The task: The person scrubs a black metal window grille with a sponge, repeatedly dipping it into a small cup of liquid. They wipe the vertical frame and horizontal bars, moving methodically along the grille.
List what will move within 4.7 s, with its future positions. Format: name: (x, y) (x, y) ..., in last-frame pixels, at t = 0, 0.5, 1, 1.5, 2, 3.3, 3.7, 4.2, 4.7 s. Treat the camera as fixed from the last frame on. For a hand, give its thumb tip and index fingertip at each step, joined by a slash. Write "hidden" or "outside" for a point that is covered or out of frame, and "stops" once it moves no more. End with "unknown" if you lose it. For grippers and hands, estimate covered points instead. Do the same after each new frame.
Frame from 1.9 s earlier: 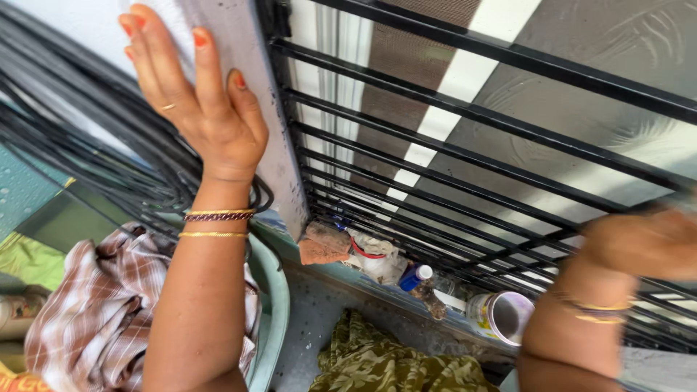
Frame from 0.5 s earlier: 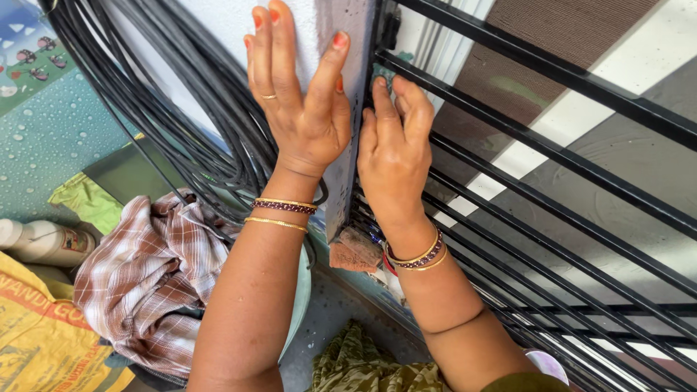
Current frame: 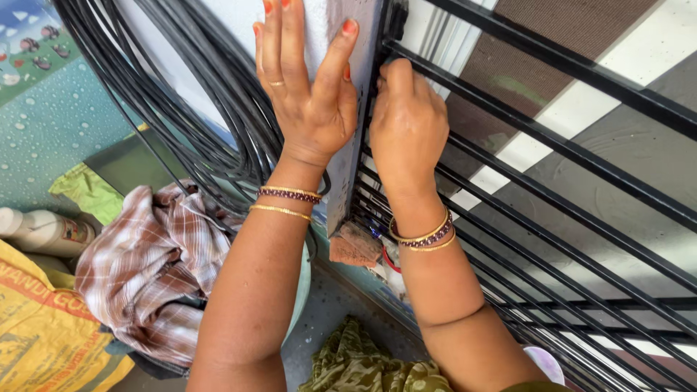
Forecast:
small green scrub sponge: (385, 102) (373, 140) (376, 127) (380, 114) (394, 82) (377, 157) (378, 139) (349, 158) (376, 147)
left hand: (337, 67)/(348, 26) (334, 65)/(345, 25) (336, 62)/(344, 27) (333, 64)/(338, 25) (331, 65)/(337, 24) (328, 62)/(334, 25) (327, 60)/(333, 26) (327, 63)/(332, 31) (330, 66)/(330, 35)
right hand: (382, 82)/(384, 74) (374, 161)/(379, 144) (353, 152)/(374, 109) (344, 156)/(373, 112) (351, 142)/(378, 97) (354, 202)/(370, 163) (347, 172)/(367, 130) (338, 204)/(349, 165) (348, 184)/(365, 148)

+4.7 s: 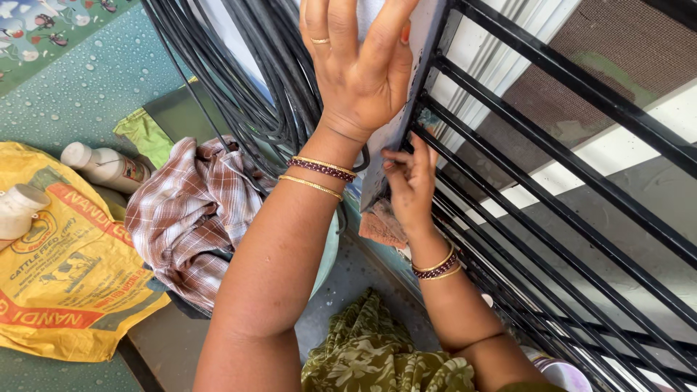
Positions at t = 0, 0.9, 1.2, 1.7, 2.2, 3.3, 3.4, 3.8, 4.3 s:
small green scrub sponge: (425, 128) (396, 155) (407, 189) (404, 210) hidden (382, 164) (384, 173) (398, 154) (401, 153)
left hand: (399, 30)/outside (405, 33)/outside (397, 71)/(409, 34) (390, 215)/(400, 187) (418, 64)/(452, 19) (418, 57)/(451, 11) (418, 56)/(449, 12) (418, 55)/(447, 13) (416, 51)/(444, 4)
right hand: (388, 163)/(412, 128) (390, 185)/(389, 158) (424, 197)/(426, 197) (409, 210)/(410, 195) (407, 156)/(412, 133) (384, 174)/(389, 163) (392, 178)/(395, 170) (399, 168)/(403, 150) (387, 165)/(402, 145)

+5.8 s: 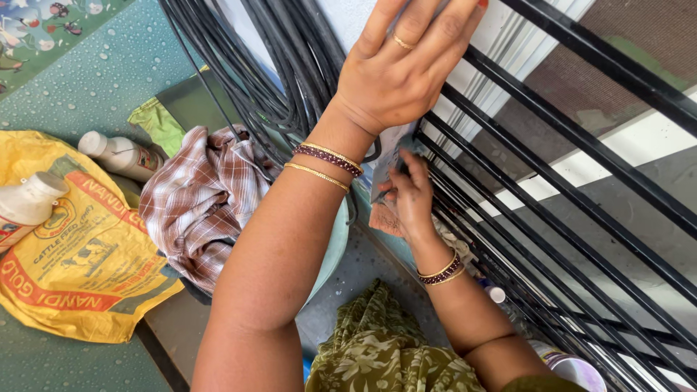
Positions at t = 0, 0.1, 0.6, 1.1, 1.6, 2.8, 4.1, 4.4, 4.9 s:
small green scrub sponge: (404, 149) (403, 166) (407, 161) hidden hidden (398, 162) (400, 171) stops
left hand: (430, 51)/outside (429, 51)/outside (431, 51)/(468, 5) (428, 52)/(466, 3) (428, 54)/(465, 11) (429, 56)/(462, 17) (432, 57)/(463, 19) (431, 57)/(462, 22) (431, 61)/(458, 34)
right hand: (395, 174)/(399, 153) (394, 182)/(399, 163) (393, 184)/(408, 160) (388, 182)/(412, 156) (384, 185)/(412, 156) (399, 170)/(400, 158) (385, 193)/(405, 173) (386, 183)/(398, 167) (381, 190)/(406, 167)

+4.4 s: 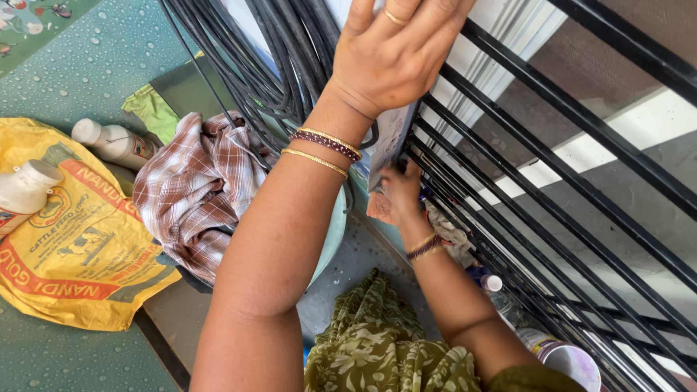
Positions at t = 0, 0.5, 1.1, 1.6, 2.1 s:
left hand: (427, 32)/outside (426, 37)/(454, 6) (428, 38)/(457, 7) (430, 40)/(460, 8) (432, 34)/outside
right hand: (384, 169)/(395, 152) (378, 176)/(404, 153) (376, 173)/(406, 151) (385, 178)/(402, 166) (380, 180)/(401, 166)

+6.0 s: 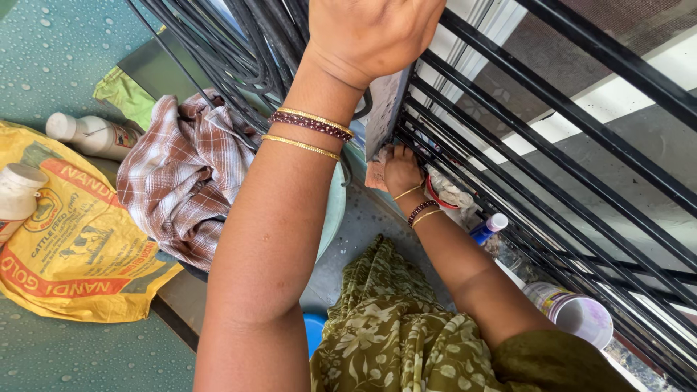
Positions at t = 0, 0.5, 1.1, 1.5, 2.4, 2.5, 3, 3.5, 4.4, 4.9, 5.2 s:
small green scrub sponge: hidden (392, 153) (384, 142) (408, 149) (394, 136) (406, 116) (485, 199) (500, 178) hidden hidden hidden
small white plastic cup: (573, 316) (573, 316) (573, 316) (573, 316) (573, 316) (573, 316) (573, 316) (573, 316) (573, 316) (558, 334) (555, 334)
right hand: (392, 162)/(393, 148) (396, 174)/(398, 163) (387, 164)/(391, 142) (409, 177)/(413, 150) (391, 160)/(401, 135) (400, 151)/(408, 126) (501, 225)/(494, 199) (522, 193)/(513, 164) (522, 228)/(513, 209) (531, 331)/(543, 334) (524, 338)/(536, 340)

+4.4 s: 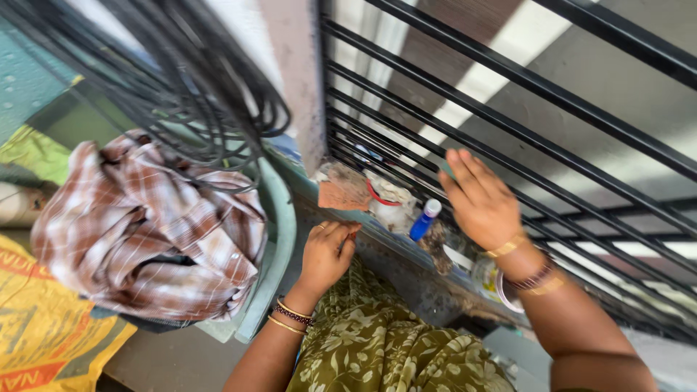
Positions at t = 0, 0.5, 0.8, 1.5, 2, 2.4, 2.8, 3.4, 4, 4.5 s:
small white plastic cup: (502, 284) (518, 284) (517, 286) (360, 243) (358, 249) (355, 233) (376, 237) (375, 216) (342, 177) (339, 181)
left hand: (350, 239)/(357, 228) (413, 249)/(421, 241) (407, 259)/(417, 243) (349, 279)/(342, 258) (347, 276)/(341, 265) (348, 265)/(341, 253) (361, 268)/(355, 252) (365, 248)/(358, 234) (347, 208)/(335, 194) (348, 211)/(331, 194)
right hand: (454, 187)/(442, 172) (496, 288)/(507, 289) (492, 297)/(504, 297) (372, 279)/(370, 272) (351, 269)/(343, 256) (353, 240)/(350, 234) (355, 234)/(366, 228) (370, 219)/(369, 211) (345, 194)/(352, 186) (356, 174)/(366, 168)

